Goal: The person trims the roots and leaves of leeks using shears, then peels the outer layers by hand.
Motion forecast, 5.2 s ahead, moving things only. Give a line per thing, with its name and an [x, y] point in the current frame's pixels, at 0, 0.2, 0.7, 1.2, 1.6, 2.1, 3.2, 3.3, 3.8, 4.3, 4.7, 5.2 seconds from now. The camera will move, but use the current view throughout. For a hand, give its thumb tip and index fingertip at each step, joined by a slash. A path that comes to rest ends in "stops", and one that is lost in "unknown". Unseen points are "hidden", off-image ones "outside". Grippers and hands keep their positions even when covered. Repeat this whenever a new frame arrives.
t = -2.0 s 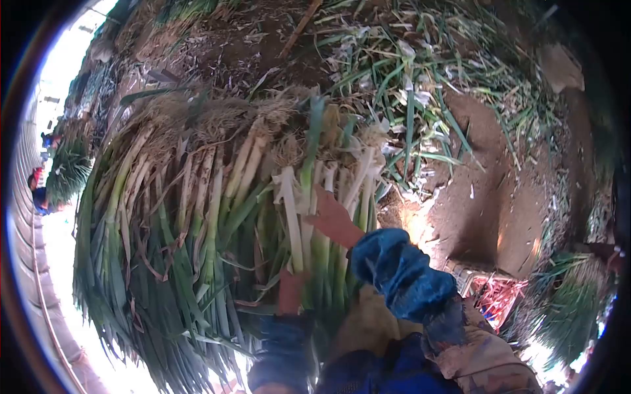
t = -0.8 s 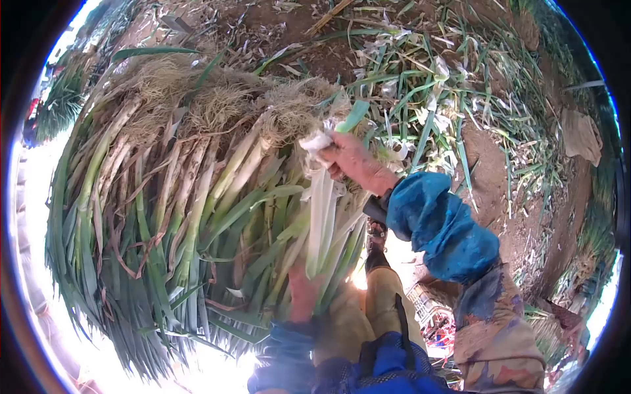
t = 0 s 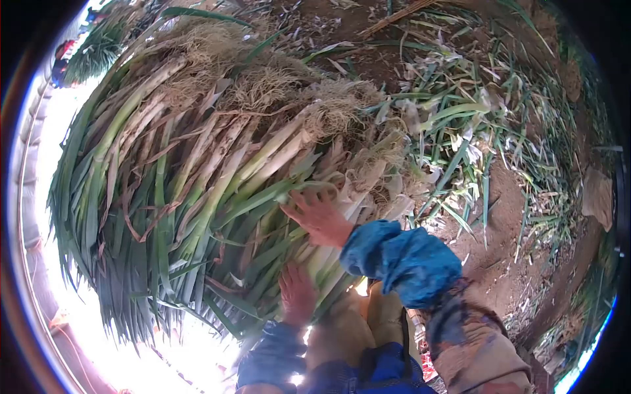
bunch of leeks: [323, 258] [321, 257] [325, 246] [322, 249] [325, 245] [319, 257] [306, 266] [302, 269] [298, 268] [318, 253] [328, 245] [342, 258]
white strip of leek skin: hidden hidden hidden hidden hidden hidden hidden hidden [312, 254] [433, 74] hidden hidden
left hand: [317, 287]/[300, 264] [311, 283]/[297, 261] [309, 283]/[296, 261] [307, 281]/[295, 262] [307, 281]/[299, 264] [304, 280]/[296, 262] [291, 308]/[283, 295] [285, 313]/[276, 302] [298, 298]/[290, 287] [298, 296]/[290, 283] [318, 276]/[295, 250] [333, 289]/[317, 273]
right hand: [314, 231]/[288, 198] [317, 220]/[297, 196] [347, 169]/[349, 160] [463, 100]/[452, 59] [257, 268]/[277, 231] [305, 213]/[300, 202] [406, 94]/[405, 89] [351, 212]/[345, 193] [310, 278]/[309, 275] [453, 64]/[461, 64] [369, 183]/[370, 177] [414, 131]/[417, 132]

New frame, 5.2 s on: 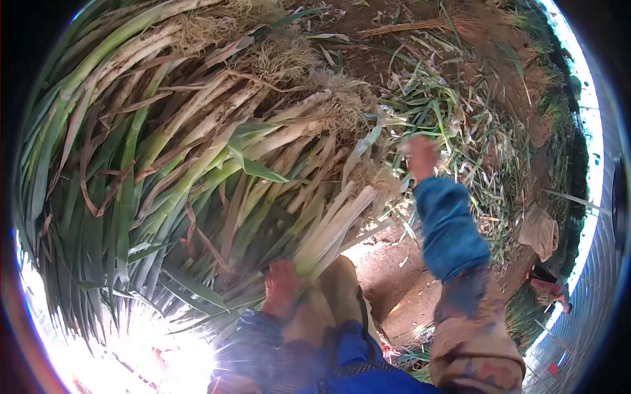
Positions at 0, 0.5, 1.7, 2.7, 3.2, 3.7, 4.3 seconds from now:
bunch of leeks: [315, 251] [318, 261] [310, 281] [318, 273] [318, 279] [317, 279] [320, 285]
left hand: [304, 281]/[290, 264] [302, 286]/[294, 272] [307, 303]/[300, 285] [307, 301]/[293, 276] [309, 311]/[300, 288] [300, 299]/[297, 288] [310, 305]/[301, 292]
right hand: [407, 146]/[408, 147] [311, 243]/[297, 221] [441, 117]/[436, 109] [422, 134]/[423, 126] [338, 258]/[350, 244] [342, 239]/[346, 212] [466, 138]/[471, 131]

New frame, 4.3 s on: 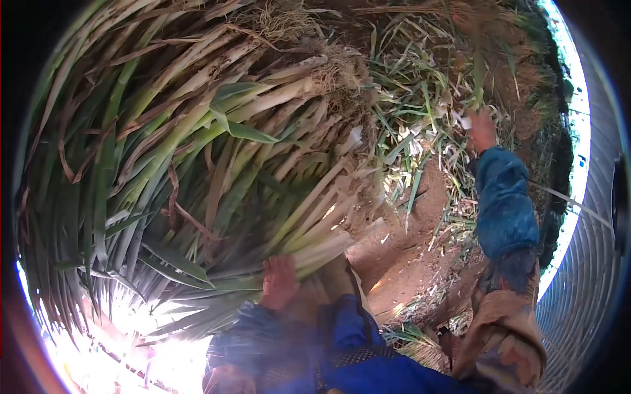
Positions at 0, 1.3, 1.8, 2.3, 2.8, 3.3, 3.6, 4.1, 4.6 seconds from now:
bunch of leeks: [308, 256] [317, 256] stops
left hand: [298, 278]/[289, 264] [299, 258]/[292, 252] [298, 260]/[291, 253] [299, 259]/[292, 252] [302, 262]/[293, 256] [304, 261]/[295, 256] [304, 263]/[296, 257] [305, 262]/[298, 251] [301, 261]/[296, 249]
right hand: [459, 114]/[464, 109] [464, 141]/[469, 139] [466, 156]/[468, 154] [403, 201]/[403, 201] [395, 214]/[396, 212] [365, 208]/[367, 202] [437, 166]/[440, 164] [366, 211]/[367, 205] [348, 186]/[352, 166]

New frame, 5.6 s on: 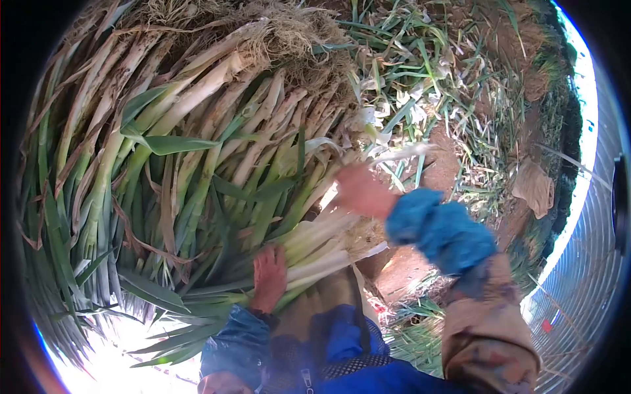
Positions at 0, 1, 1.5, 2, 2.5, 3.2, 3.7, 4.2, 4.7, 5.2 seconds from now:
bunch of leeks: [304, 261] [312, 260] [314, 265] [324, 259] [325, 257] [328, 258] [330, 256] [326, 255] [323, 256] [326, 271]
left hand: [279, 266]/[279, 248] [304, 266]/[293, 244] [307, 271]/[292, 244] [312, 269]/[306, 244] [317, 270]/[306, 240] [316, 274]/[310, 237] [319, 272]/[311, 236] [321, 271]/[312, 235] [321, 271]/[311, 238] [320, 279]/[310, 254]
right hand: [336, 205]/[338, 181] [410, 169]/[412, 161] [341, 184]/[340, 179] [376, 210]/[370, 206] [488, 120]/[492, 118] [406, 153]/[405, 152] [371, 200]/[378, 197] [419, 143]/[415, 127] [391, 109]/[393, 107] [410, 171]/[413, 167]

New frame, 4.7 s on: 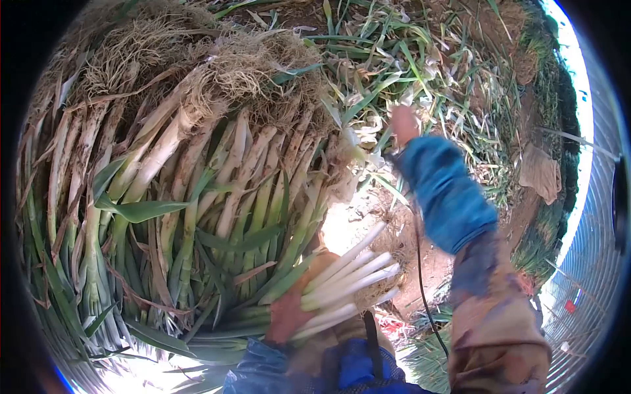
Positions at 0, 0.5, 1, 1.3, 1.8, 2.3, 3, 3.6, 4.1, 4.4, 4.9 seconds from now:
bunch of leeks: [320, 295] [326, 309] [315, 325] [318, 320] [317, 314] [322, 310] [323, 304] [327, 296] stops
handful of pale leek peels: hidden hidden hidden hidden [341, 170] [325, 188] [335, 196] [441, 151] hidden hidden hidden
left hand: [320, 311]/[307, 278] [320, 317]/[308, 294] [319, 328]/[306, 303] [319, 330]/[306, 308] [316, 324]/[302, 300] [319, 324]/[306, 299] [321, 317]/[305, 289] stops
right hand: [378, 126]/[381, 123] [406, 192]/[409, 188] [309, 290]/[302, 279] [308, 252]/[306, 246] [338, 219]/[331, 211] [340, 183]/[337, 182] [342, 212]/[345, 209] [466, 142]/[467, 132] [386, 196]/[393, 192] [382, 235]/[380, 229] [367, 247]/[369, 231]

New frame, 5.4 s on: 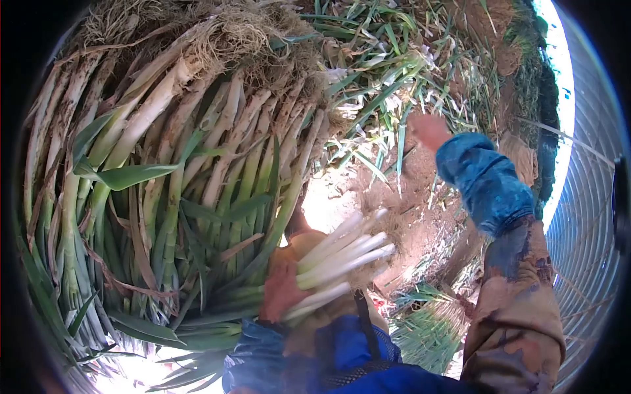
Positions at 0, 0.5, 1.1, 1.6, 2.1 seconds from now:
bunch of leeks: [317, 274] [314, 275] [317, 276] [319, 275] [312, 286]
right hand: [408, 137]/[406, 126] [308, 184]/[310, 182] [362, 217]/[349, 211] [334, 217]/[335, 211] [278, 261]/[275, 245]

